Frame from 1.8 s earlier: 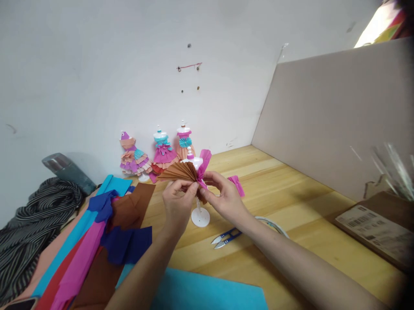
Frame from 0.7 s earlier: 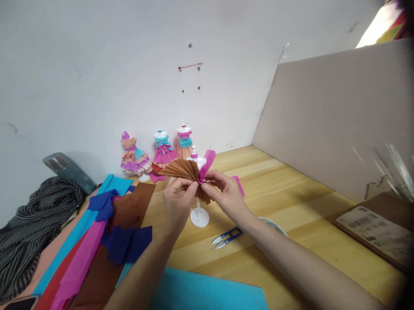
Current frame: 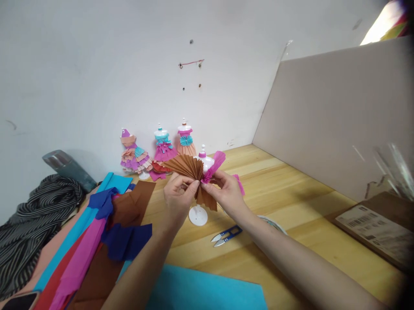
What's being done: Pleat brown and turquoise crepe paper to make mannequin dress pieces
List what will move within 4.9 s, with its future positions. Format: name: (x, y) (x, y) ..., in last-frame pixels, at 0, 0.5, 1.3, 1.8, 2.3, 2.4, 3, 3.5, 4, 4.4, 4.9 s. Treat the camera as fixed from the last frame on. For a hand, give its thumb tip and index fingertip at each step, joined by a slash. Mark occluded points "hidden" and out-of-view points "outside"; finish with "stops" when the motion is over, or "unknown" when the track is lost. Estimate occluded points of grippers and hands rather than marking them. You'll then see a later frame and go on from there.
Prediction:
pleated brown crepe paper: (193, 171) (193, 171) (196, 181) (196, 181) (197, 181) (196, 181) (196, 182) (197, 183) (197, 180) (196, 179) (194, 178)
left hand: (196, 181)/(195, 187) (195, 180)/(194, 186) (191, 179)/(188, 174) (195, 177)/(195, 167) (196, 177)/(197, 168) (197, 176)/(197, 169) (195, 177)/(198, 170) (196, 179)/(199, 173) (199, 182)/(197, 172) (200, 184)/(200, 174) (197, 184)/(199, 178)
right hand: (200, 182)/(200, 176) (201, 181)/(199, 177) (200, 183)/(199, 179) (199, 183)/(198, 178) (199, 182)/(198, 176) (199, 182)/(198, 175) (198, 184)/(198, 173) (199, 183)/(197, 172) (202, 185)/(201, 182) (202, 187)/(202, 181) (201, 188)/(201, 185)

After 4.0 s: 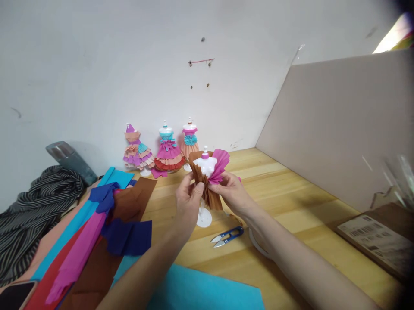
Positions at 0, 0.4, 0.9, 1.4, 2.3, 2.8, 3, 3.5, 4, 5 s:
left hand: (203, 181)/(202, 171) (204, 183)/(204, 173) (202, 183)/(204, 177) (206, 186)/(206, 180) (203, 185)/(206, 180) (204, 185)/(205, 181) (203, 184)/(205, 180) (206, 186)/(206, 178) (205, 187)/(206, 179) (207, 187)/(206, 182)
right hand: (208, 185)/(206, 181) (207, 187)/(207, 180) (206, 188)/(205, 184) (206, 184)/(208, 185) (207, 184)/(209, 186) (206, 184)/(210, 188) (206, 183)/(211, 189) (208, 183)/(213, 190) (207, 183)/(210, 187) (209, 180)/(209, 186)

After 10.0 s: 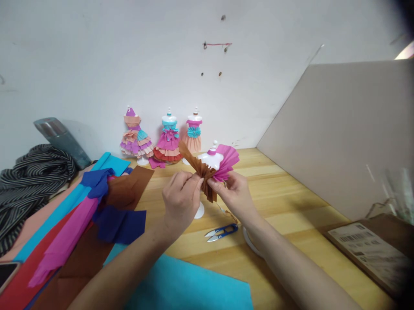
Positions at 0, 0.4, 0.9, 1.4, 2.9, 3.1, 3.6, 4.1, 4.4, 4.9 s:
left hand: (199, 178)/(201, 181) (200, 179)/(202, 181) (201, 179)/(202, 182) (204, 179)/(204, 184) (202, 181)/(206, 180) (202, 177)/(204, 180) (204, 176)/(196, 176) (206, 177)/(209, 172) stops

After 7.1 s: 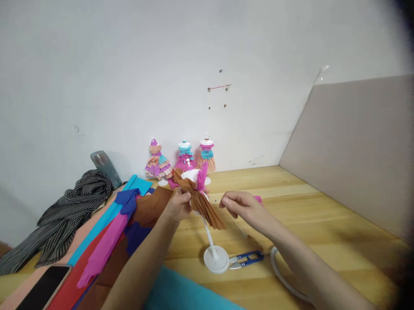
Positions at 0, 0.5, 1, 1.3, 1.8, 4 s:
pleated brown crepe paper: (197, 201) (204, 195) (206, 194) (208, 194) (212, 195) (196, 207)
white mini mannequin with pink paper fan: (194, 186) (199, 189) (202, 189) (207, 189) (209, 187) (215, 189)
left hand: (192, 194)/(199, 188) (198, 188)/(202, 187) (203, 191)/(207, 187) (208, 198)/(209, 191) (214, 201)/(210, 193) unknown
right hand: (220, 199)/(225, 212) (218, 198)/(220, 214) (215, 201)/(222, 218) (214, 211)/(218, 218) (213, 210)/(226, 223) (207, 234)/(219, 243)

